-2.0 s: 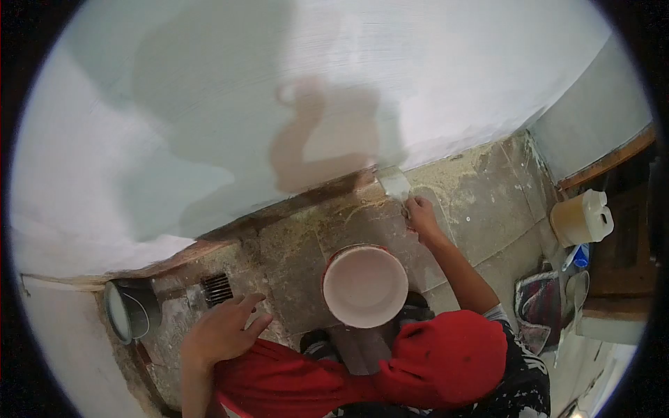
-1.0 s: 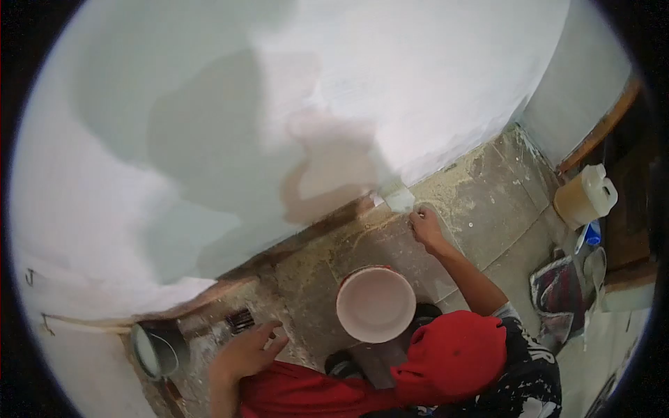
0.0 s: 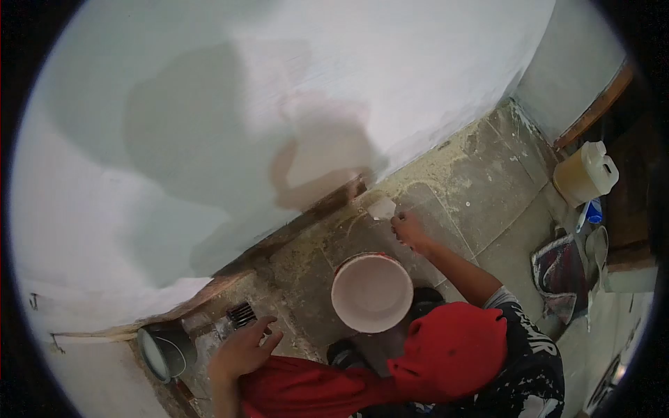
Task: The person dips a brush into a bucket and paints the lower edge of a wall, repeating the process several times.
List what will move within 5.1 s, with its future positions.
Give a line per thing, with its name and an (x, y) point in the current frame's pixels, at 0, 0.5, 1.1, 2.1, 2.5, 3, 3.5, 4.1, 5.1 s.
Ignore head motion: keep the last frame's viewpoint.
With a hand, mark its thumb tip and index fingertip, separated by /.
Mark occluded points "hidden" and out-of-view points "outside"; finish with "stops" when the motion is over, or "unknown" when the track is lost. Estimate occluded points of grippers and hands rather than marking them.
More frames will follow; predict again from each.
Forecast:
wide white paint brush: (384, 210) (389, 195) (389, 194) (394, 222) (367, 289) (368, 294) (367, 293) (366, 291) (396, 230)
left hand: (280, 332)/(271, 318) (281, 331)/(273, 318) (281, 329)/(273, 317) (282, 340)/(273, 325) (283, 349)/(274, 336) (274, 353)/(266, 334) (267, 359)/(260, 343) (271, 354)/(263, 335) (276, 347)/(271, 325)
right hand: (391, 216)/(393, 222) (394, 202)/(397, 209) (395, 202)/(398, 207) (417, 234)/(417, 223) (392, 289)/(389, 270) (383, 293)/(383, 290) (382, 294)/(384, 292) (382, 294)/(382, 292) (417, 236)/(419, 249)

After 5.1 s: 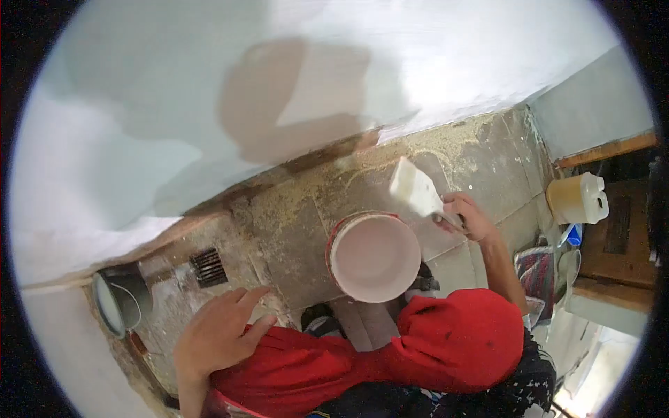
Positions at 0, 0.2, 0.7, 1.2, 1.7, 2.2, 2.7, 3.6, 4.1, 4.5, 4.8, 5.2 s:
wide white paint brush: (420, 194) (414, 198) (386, 168) (375, 166) (373, 170) (372, 166) (375, 160) (380, 157) (387, 146) (383, 150) (396, 134) (378, 160)
left hand: (272, 318)/(264, 287) (273, 315)/(265, 285) (276, 309)/(267, 282) stops
right hand: (443, 205)/(439, 220) (430, 209)/(423, 223) (398, 179)/(394, 192) (384, 177)/(382, 189) (381, 180)/(381, 193) (380, 176)/(378, 186) (384, 172)/(383, 183) (387, 172)/(387, 184) (392, 160)/(391, 172) (391, 162)/(389, 175) (407, 156)/(401, 171) (385, 172)/(387, 186)

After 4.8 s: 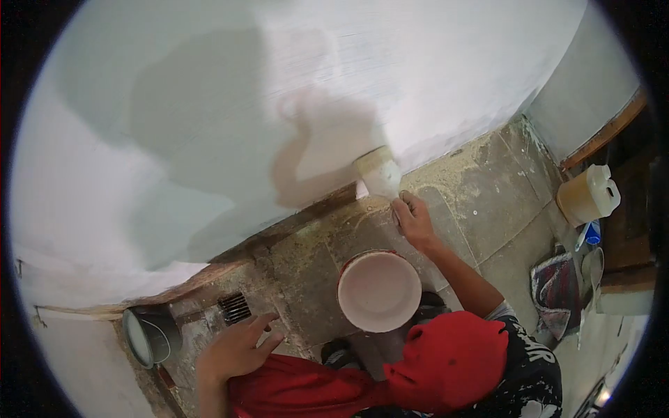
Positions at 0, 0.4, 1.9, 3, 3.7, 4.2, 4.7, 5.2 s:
wide white paint brush: (384, 178) (376, 202) (376, 205) (387, 185) (399, 179) (414, 219) (388, 228) (392, 223)
white and red paint bucket: (378, 291) (378, 291) (378, 291) (378, 291) (378, 291) (378, 291) (358, 303) (365, 289)
left hand: (281, 334)/(273, 316) (280, 333)/(273, 314) (287, 353)/(275, 342) (282, 329)/(269, 320) (278, 337)/(267, 326) (292, 355)/(280, 341) (304, 380)/(297, 359) (291, 407)/(291, 390)
right hand: (395, 196)/(393, 210) (384, 212)/(387, 225) (383, 214)/(383, 220) (399, 199)/(397, 207) (412, 194)/(409, 203) (426, 231)/(419, 240) (398, 241)/(394, 253) (402, 233)/(400, 242)

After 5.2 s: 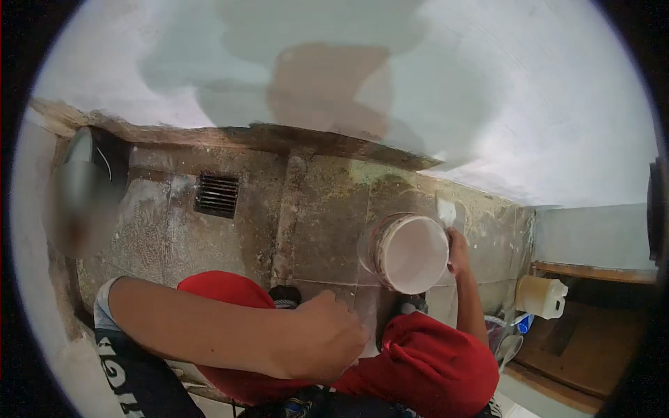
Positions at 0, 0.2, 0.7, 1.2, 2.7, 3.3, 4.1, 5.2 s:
wide white paint brush: (446, 213) (416, 207) (460, 233) (397, 273) (364, 267) stops
white and red paint bucket: (408, 253) (377, 261) stops
left hand: (348, 358)/(348, 334) (337, 352)/(337, 331) (312, 370)/(315, 350) (316, 356)/(313, 330) (318, 315)/(308, 285) (314, 318)/(303, 287) (318, 324)/(303, 292) (304, 333)/(275, 307)
right hand: (450, 226)/(440, 231) (424, 222)/(417, 228) (464, 255)/(471, 251) (415, 290)/(424, 283) (433, 189)/(458, 182) (417, 196)/(441, 178) (431, 197)/(449, 183) (353, 180)/(369, 170)

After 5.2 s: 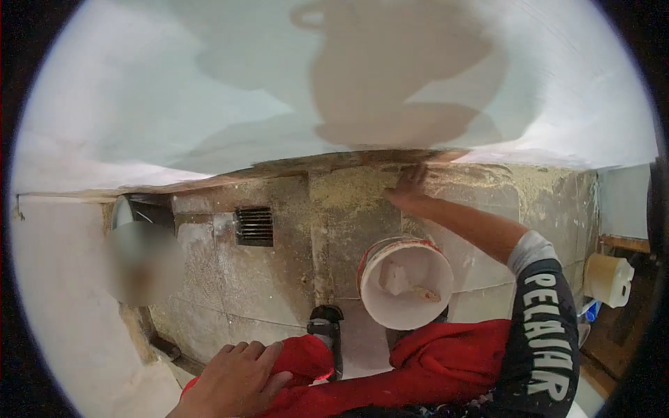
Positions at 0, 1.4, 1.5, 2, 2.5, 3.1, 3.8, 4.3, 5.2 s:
left hand: (293, 376)/(277, 349) (271, 393)/(257, 368) (271, 392)/(257, 367) unknown
right hand: (379, 188)/(398, 170) (334, 190)/(348, 176) (330, 207)/(341, 197) (353, 210)/(359, 176) (380, 190)/(378, 177) (401, 195)/(399, 195) (512, 257)/(514, 249) (502, 216)/(495, 218) (478, 224)/(477, 222)

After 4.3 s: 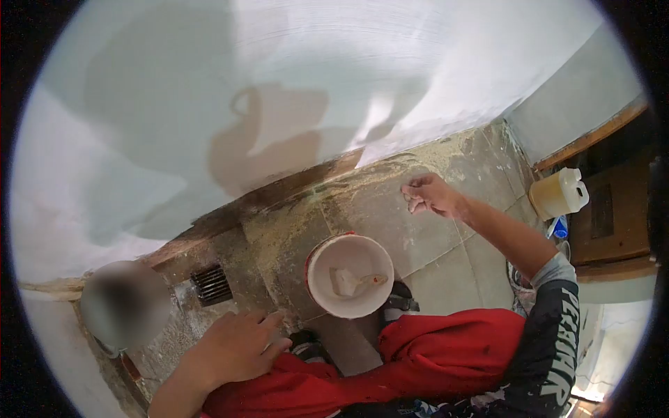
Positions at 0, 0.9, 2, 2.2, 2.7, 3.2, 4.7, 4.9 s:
left hand: (286, 341)/(276, 318) (287, 341)/(273, 318) (295, 342)/(277, 325) (297, 339)/(280, 321) (290, 338)/(275, 321) (284, 333)/(272, 312) (275, 346)/(263, 328) (276, 345)/(265, 324)
right hand: (403, 184)/(402, 190) (399, 207)/(399, 207) (429, 172)/(441, 157) (433, 167)/(438, 162) (422, 168)/(425, 168) (433, 178)/(435, 176) (365, 206)/(360, 208) (355, 212)/(348, 209)

